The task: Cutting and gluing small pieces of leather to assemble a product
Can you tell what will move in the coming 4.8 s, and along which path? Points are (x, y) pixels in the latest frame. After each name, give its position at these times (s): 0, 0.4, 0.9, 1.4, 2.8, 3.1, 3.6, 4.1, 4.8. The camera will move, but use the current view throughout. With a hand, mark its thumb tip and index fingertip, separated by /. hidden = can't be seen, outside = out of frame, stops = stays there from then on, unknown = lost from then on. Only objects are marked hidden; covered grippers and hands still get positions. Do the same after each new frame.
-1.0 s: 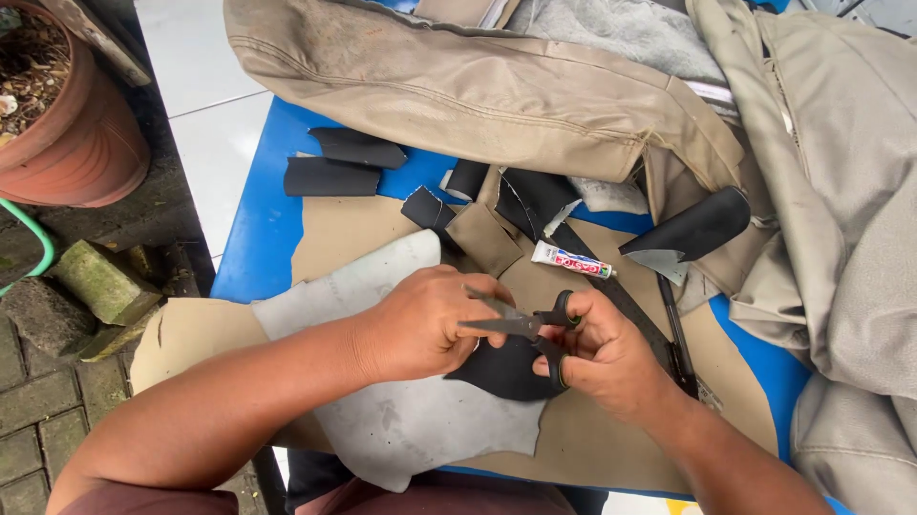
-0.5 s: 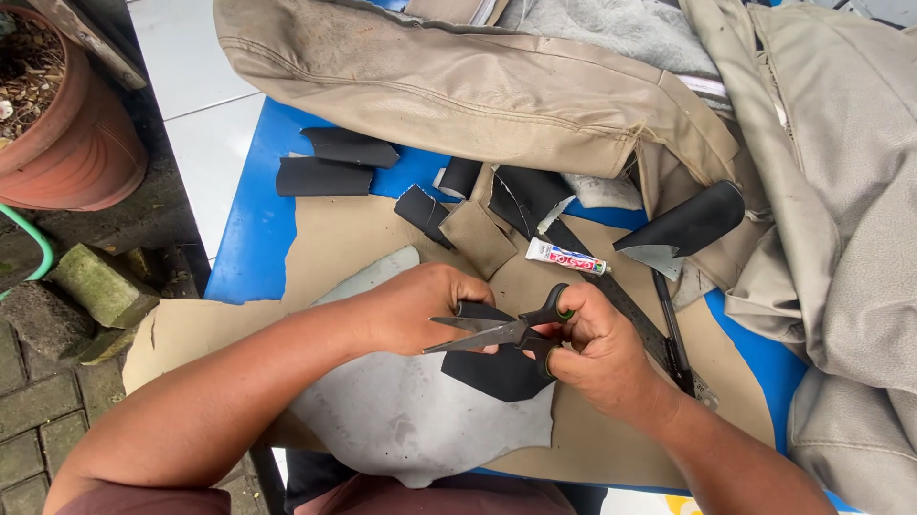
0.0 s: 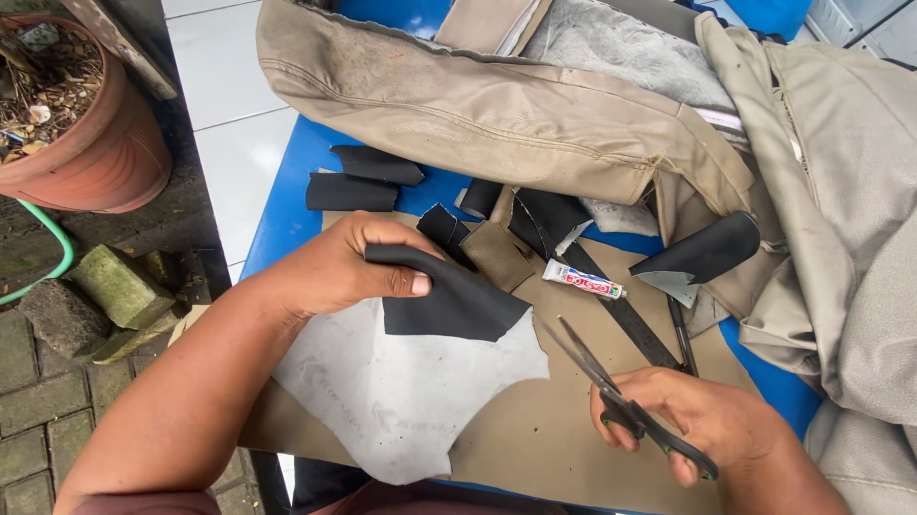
black-handled scissors: (613, 396) (593, 386) (567, 382) (554, 381) (549, 357) (548, 346) (547, 341) (555, 352) (555, 373)
black leather sheet with grey backing: (415, 340) (412, 344) (415, 361) (410, 357) (423, 345) (427, 342) (443, 347) (445, 354) (439, 374)
left hand: (428, 288)/(448, 267) (433, 298)/(447, 283) (447, 320)/(464, 312) (444, 317)/(459, 308) (465, 304)/(476, 292) (453, 289)/(480, 278) (500, 304)/(497, 268) (504, 312)/(514, 234) (505, 338)/(519, 254)
right hand: (682, 469)/(635, 451) (658, 448)/(623, 441) (633, 439)/(593, 437) (630, 436)/(584, 438) (598, 417)/(584, 420) (611, 401)/(581, 416) (613, 396)/(578, 416) (631, 404)/(575, 420) (627, 434)/(581, 434)

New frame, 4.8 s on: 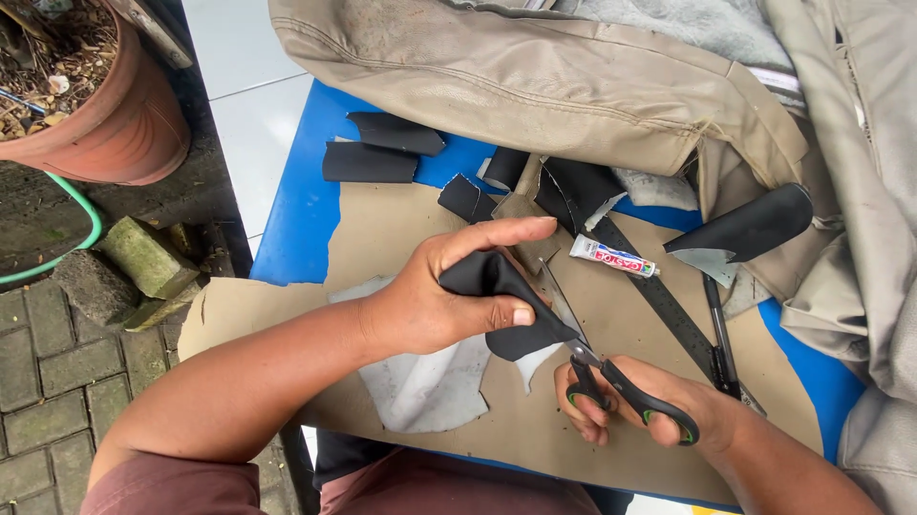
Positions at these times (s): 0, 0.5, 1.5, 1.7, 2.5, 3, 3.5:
black-handled scissors: (583, 353) (571, 357) (567, 355) (578, 369) (572, 361) (595, 390) (573, 369)
black leather sheet with grey backing: (461, 352) (455, 355) (447, 351) (453, 354) (453, 374) stops
left hand: (531, 316)/(549, 227) (529, 318)/(548, 224) (517, 311)/(528, 254) (524, 321)/(540, 255) (533, 332)/(548, 240) (524, 336)/(524, 226) (535, 342)/(556, 232)
right hand: (665, 422)/(608, 417) (630, 438)/(610, 429) (635, 428)/(585, 425) (665, 439)/(588, 444) (653, 433)/(587, 434) (690, 473)/(604, 455) (649, 448)/(604, 434)

